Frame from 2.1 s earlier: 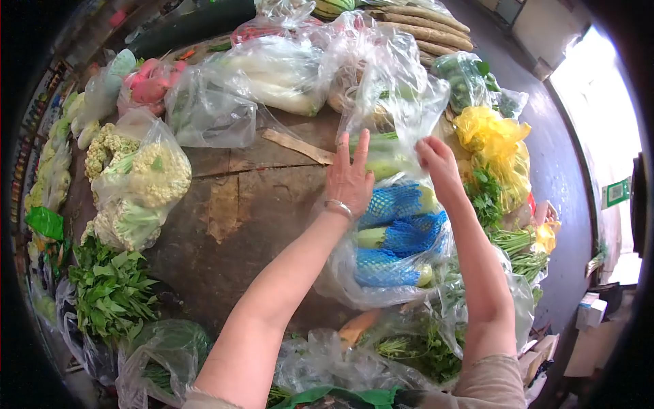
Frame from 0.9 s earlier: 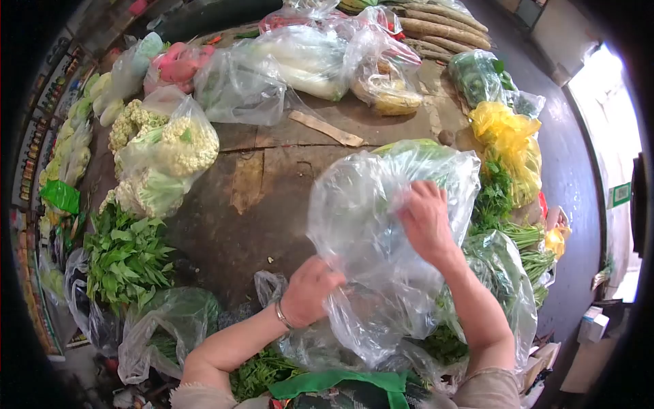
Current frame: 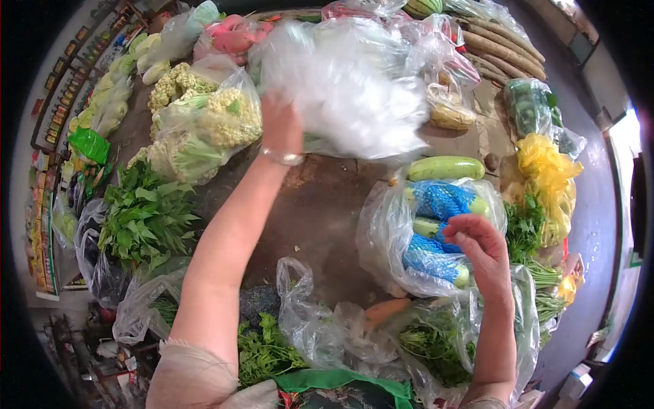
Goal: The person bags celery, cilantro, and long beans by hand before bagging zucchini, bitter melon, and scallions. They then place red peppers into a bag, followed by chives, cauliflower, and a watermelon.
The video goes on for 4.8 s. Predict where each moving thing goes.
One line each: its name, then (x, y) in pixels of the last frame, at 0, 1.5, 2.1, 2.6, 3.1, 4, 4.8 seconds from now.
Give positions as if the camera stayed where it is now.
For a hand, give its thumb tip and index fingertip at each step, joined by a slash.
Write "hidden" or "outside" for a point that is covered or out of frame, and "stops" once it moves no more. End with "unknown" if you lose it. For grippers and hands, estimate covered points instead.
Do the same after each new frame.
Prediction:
clear bag of long green vegetables: (342, 97) (334, 146) stops
clear bag of dark green vegetables: (294, 68) (294, 68) (285, 75) (272, 77) (287, 81) outside outside
left hand: (309, 104)/(301, 88) (299, 187)/(302, 154) (300, 184)/(298, 156) (307, 170)/(299, 148) (299, 186)/(300, 156) (301, 174)/(304, 150) (271, 249)/(281, 213)
right hand: (459, 237)/(453, 223) (326, 77)/(335, 45) (295, 148)/(288, 141) (234, 147)/(232, 140) (311, 96)/(297, 91) unknown

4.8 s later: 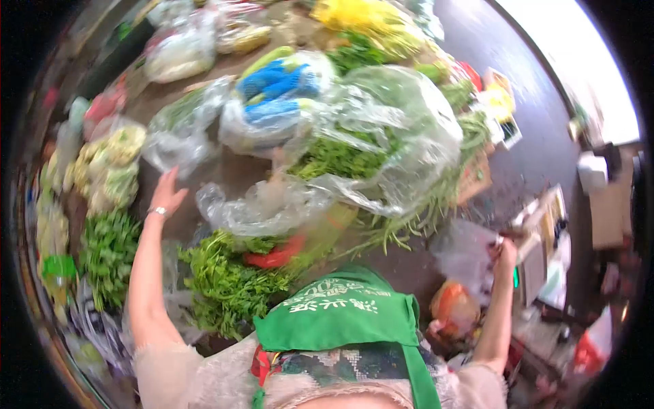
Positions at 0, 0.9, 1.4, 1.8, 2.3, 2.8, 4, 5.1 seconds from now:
small bag of ginger: (243, 35) (243, 35) (243, 35) (235, 41) (239, 37) (244, 36) (263, 30) (263, 30)
bag of white radishes: (181, 51) (181, 51) (181, 51) (181, 51) (181, 51) (181, 51) (181, 51) (159, 74)
left hand: (182, 192)/(174, 165) (192, 169)/(179, 146) (202, 136)/(189, 128) (202, 138)/(190, 131) (201, 139)/(188, 130) (202, 138)/(189, 132) (203, 140)/(190, 132) (202, 139)/(191, 127)
right hand: (503, 237)/(501, 241) (512, 93)/(514, 78) (273, 50)/(266, 34) (224, 48)/(226, 23) (243, 55)/(233, 40) (257, 54)/(250, 40) (223, 39)/(220, 26) (185, 74)/(176, 67)

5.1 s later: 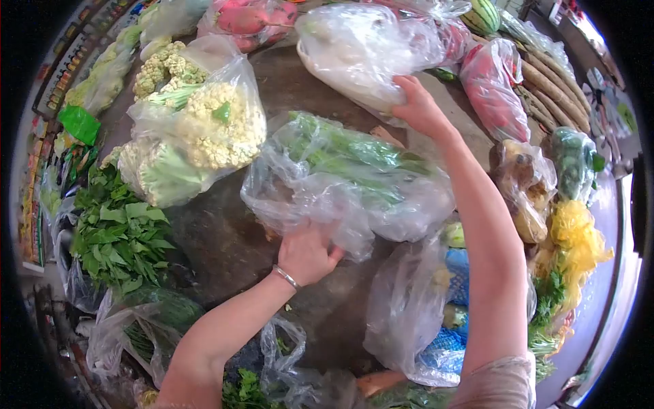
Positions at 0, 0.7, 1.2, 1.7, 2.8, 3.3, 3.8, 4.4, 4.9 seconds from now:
bag of white radishes: (360, 56) (328, 49) (334, 52) stops
translucent plastic pepper bag: (495, 90) (495, 90) (491, 85) (485, 112) (475, 130) (499, 103) (514, 74) (559, 87) (605, 128)
right hand: (397, 107)/(393, 78) (374, 93)/(383, 57) (492, 122)/(496, 106) (455, 150)/(454, 150) (455, 154)/(463, 153) (532, 13)/(526, 9) unknown

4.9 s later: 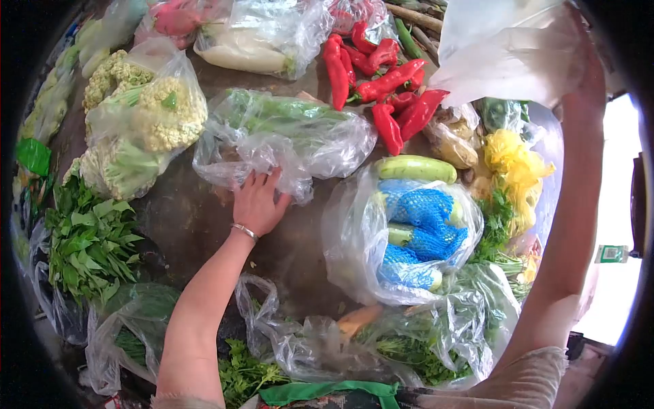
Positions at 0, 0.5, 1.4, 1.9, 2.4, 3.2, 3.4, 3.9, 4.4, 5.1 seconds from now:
clear bag of long green vegetables: (284, 138) (284, 138) (284, 138) (284, 138) (284, 138) (239, 221) (220, 253) (231, 254) stops
translucent plastic pepper bag: (506, 53) (523, 98) (512, 157) (479, 137) stops
long thin curved red pepper: hidden (431, 152) (431, 152) (431, 152) (431, 152) (431, 152) (431, 152) (431, 152) (432, 125) (346, 166)
left hand: (286, 195)/(273, 165) (286, 195)/(272, 164) (284, 194)/(274, 164) (270, 193)/(263, 175) (272, 192)/(265, 174) (229, 267)/(230, 255) (205, 316)/(206, 295) (237, 166)/(242, 133) (263, 159)/(256, 130) (264, 159)/(257, 129)

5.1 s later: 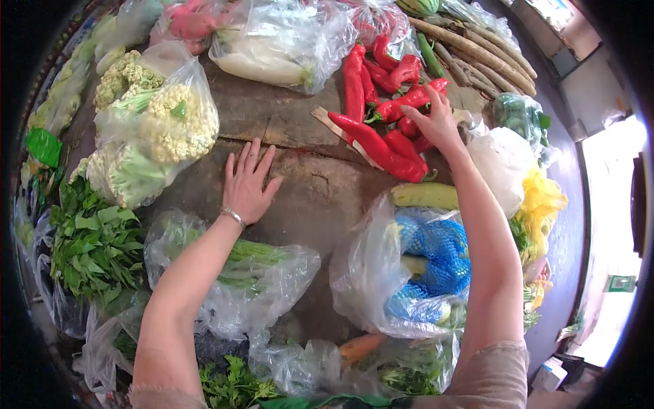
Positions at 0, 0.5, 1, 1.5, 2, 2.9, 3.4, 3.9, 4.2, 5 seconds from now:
long thin curved red pepper: (373, 143) (373, 143) (373, 143) (373, 143) (373, 143) (373, 143) (373, 143) (354, 201) (354, 168) (386, 131)
thick red pepper with green stem: (409, 100) (376, 114) (340, 152) stops
long straight red pepper: (354, 84) (354, 84) (354, 84) (354, 84) (354, 84) (335, 109) (363, 90) (382, 111) stops
flat wooden strip: (345, 134) (341, 135) (335, 165) stops
right hand: (406, 106)/(428, 86) (375, 125)/(376, 103) (376, 62)/(394, 48) (375, 84)/(385, 79) (427, 94)/(435, 79) (345, 93)/(325, 86) (402, 97)/(397, 67) (373, 203)/(363, 188) (376, 176)/(370, 161) (422, 157)/(442, 104)

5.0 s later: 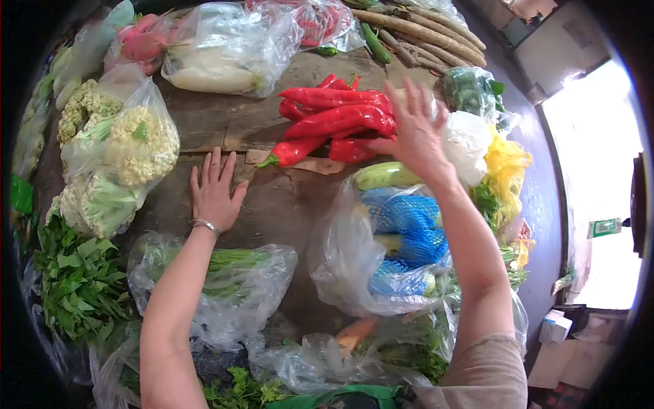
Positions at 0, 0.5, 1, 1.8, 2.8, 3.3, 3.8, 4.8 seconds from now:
translucent plastic pepper bag: (465, 143) (532, 200) (500, 383) outside outside outside outside hidden
bunch of chives: hidden hidden hidden (143, 356) (143, 356) (143, 356) (143, 356) (156, 364)
left hand: (241, 185)/(231, 153) (238, 186)/(229, 153) outside/(508, 395) outside outside outside outside outside
right hand: (377, 138)/(389, 85) (552, 230)/(561, 215) (534, 382)/(542, 353) outside outside outside outside (135, 385)/(122, 365)

